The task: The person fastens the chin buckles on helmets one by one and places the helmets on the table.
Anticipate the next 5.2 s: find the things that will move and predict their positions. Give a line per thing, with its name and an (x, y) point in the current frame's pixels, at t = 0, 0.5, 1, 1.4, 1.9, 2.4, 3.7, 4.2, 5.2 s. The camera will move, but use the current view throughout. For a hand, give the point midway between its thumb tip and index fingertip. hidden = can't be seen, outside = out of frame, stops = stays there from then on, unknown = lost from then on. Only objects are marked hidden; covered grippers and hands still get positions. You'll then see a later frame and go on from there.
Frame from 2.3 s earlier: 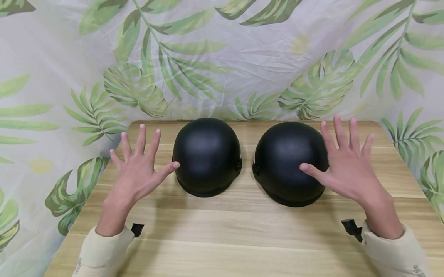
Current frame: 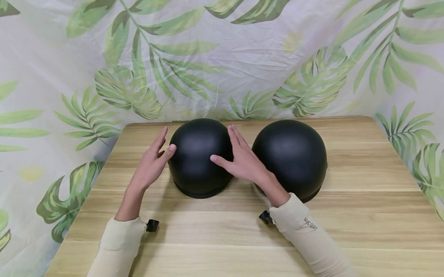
black helmet: (201, 158) (201, 158) (201, 158) (201, 158) (200, 157) (193, 160) (189, 155) (187, 155) (187, 151)

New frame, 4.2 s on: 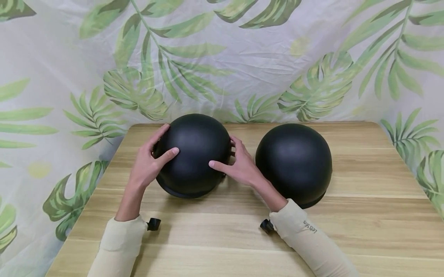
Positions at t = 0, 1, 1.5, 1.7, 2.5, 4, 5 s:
black helmet: (193, 155) (193, 151) (195, 150) (197, 150) (196, 148) (205, 150) (198, 147)
right hand: (213, 147) (213, 142) (213, 141) (214, 141) (211, 144) (218, 137) (223, 140)

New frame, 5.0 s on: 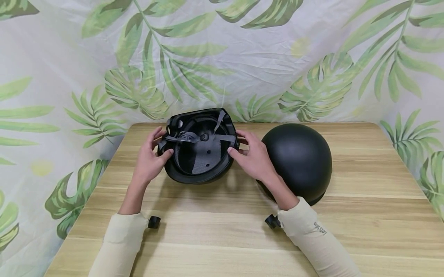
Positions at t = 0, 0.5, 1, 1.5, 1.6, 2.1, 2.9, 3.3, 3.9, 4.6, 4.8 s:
black helmet: (199, 146) (199, 148) (202, 152) (202, 153) stops
left hand: (161, 138) (158, 138) (160, 141) (160, 141) (160, 141) (156, 139) (155, 138) (150, 138) (153, 138) stops
right hand: (224, 139) (225, 144) (227, 150) (228, 152) (227, 152) (225, 151) (191, 146) (185, 148) (185, 153) (187, 161) (188, 161)

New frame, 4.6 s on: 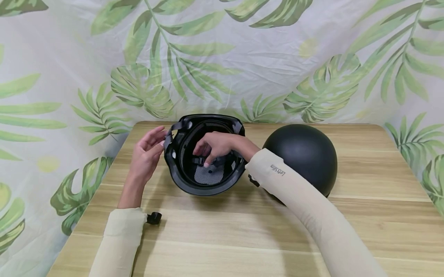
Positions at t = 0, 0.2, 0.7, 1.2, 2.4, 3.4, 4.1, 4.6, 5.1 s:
black helmet: (205, 155) (206, 155) (206, 154) (206, 154) (205, 154) (211, 155) (213, 156) stops
left hand: (158, 135) (160, 135) (159, 134) (157, 133) (147, 125) (182, 132) (191, 138) (192, 139) (198, 139)
right hand: (192, 160) (193, 160) (193, 161) (192, 161) (192, 143) (210, 136) (216, 138) (215, 140) (217, 142)

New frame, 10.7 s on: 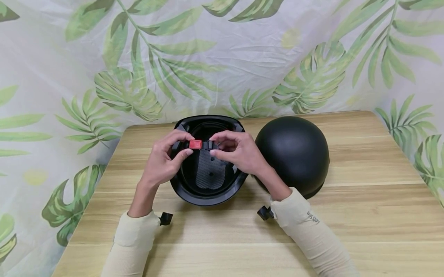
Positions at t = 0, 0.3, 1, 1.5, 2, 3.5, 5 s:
black helmet: (209, 160) (210, 161) (209, 160) (208, 160) (209, 161) (204, 152) (190, 146)
left hand: (186, 147) (188, 148) (189, 148) (190, 151) (192, 156) (172, 141) (151, 135)
right hand: (203, 147) (202, 148) (202, 149) (201, 152) (204, 157) (221, 136) (212, 141)

